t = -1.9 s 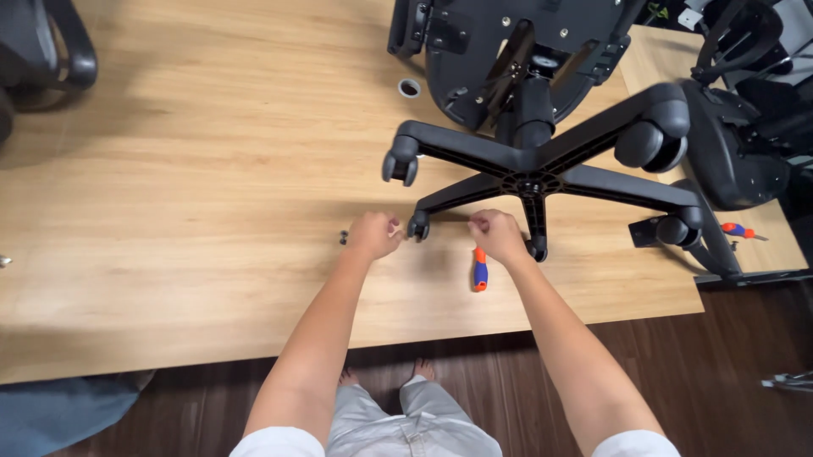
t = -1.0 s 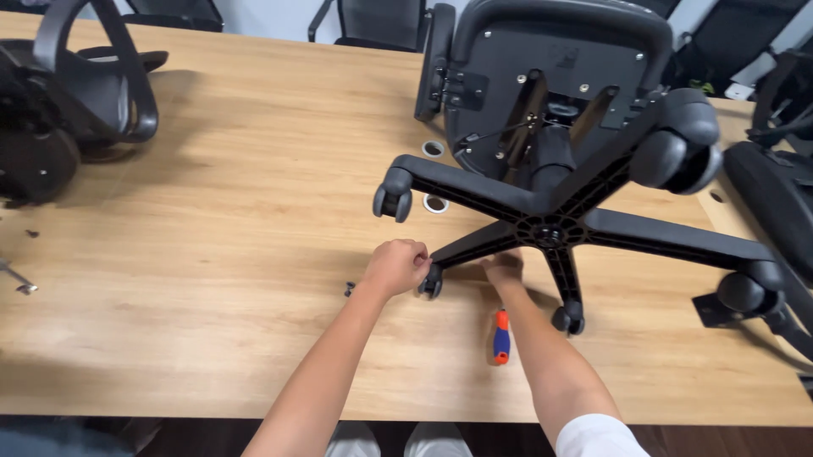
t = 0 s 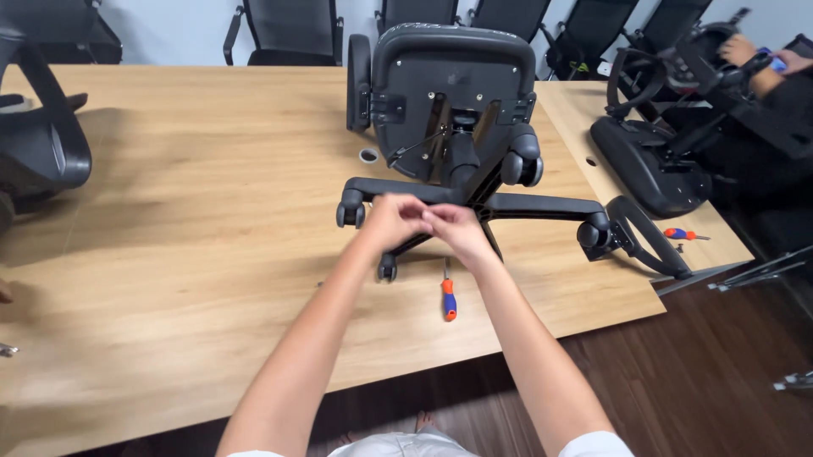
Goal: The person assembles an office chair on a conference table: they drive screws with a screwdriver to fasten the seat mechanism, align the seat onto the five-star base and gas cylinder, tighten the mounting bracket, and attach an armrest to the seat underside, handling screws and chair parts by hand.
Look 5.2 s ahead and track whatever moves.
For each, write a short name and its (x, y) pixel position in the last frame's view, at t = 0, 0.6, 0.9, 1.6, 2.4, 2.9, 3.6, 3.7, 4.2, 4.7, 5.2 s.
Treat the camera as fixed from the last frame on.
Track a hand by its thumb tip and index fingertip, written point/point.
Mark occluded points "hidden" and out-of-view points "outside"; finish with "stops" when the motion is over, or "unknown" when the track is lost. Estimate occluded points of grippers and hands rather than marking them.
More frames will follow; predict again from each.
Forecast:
black office chair seat with armrests: (453, 91) (453, 91) (453, 91) (473, 70) (462, 91) (463, 88) (485, 61) (490, 61) (495, 70) (488, 73) (491, 76)
small black screw: (427, 216) (533, 23) (585, 14) (531, 81) (533, 87) (530, 89) (535, 88) (537, 88) (539, 89) (532, 91) (529, 93)
left hand: (427, 225)/(427, 211) (530, 27)/(534, 24) (575, 9)/(576, 4) (506, 9)/outside (496, 36)/(491, 8) (503, 32)/(487, 11) (526, 7)/outside (530, 12)/outside (540, 26)/outside (531, 39)/(535, 8) (531, 40)/(540, 10)
right hand: (426, 215)/(419, 212) (537, 32)/(539, 18) (585, 24)/(587, 21) (532, 85)/(536, 85) (530, 91)/(540, 85) (530, 93)/(537, 90) (533, 91)/(539, 91) (535, 90)/(540, 91) (538, 93)/(541, 96) (533, 90)/(542, 101) (532, 88)/(538, 95)

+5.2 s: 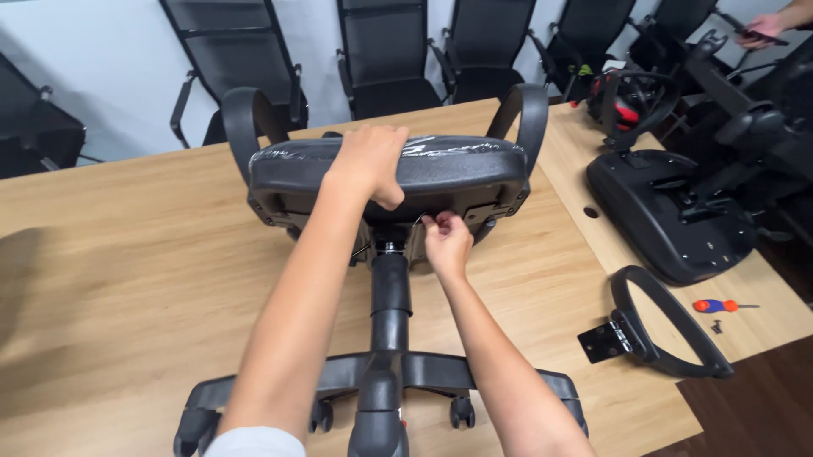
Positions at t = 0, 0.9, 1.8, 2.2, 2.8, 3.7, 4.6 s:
black office chair seat with armrests: (391, 182) (372, 176) (365, 181) (368, 178) (372, 182) (378, 180) (391, 187)
left hand: (385, 196)/(395, 152) (383, 200)/(388, 154) (370, 199)/(377, 149) (375, 194)/(379, 151) (383, 198)/(388, 158) (383, 195)/(389, 150) (384, 210)/(394, 160)
right hand: (428, 213)/(438, 219) (422, 217)/(431, 222) (422, 221)/(434, 227) (426, 218)/(428, 223) (423, 223)/(431, 225) (424, 219)/(433, 237) (432, 227)/(437, 237)

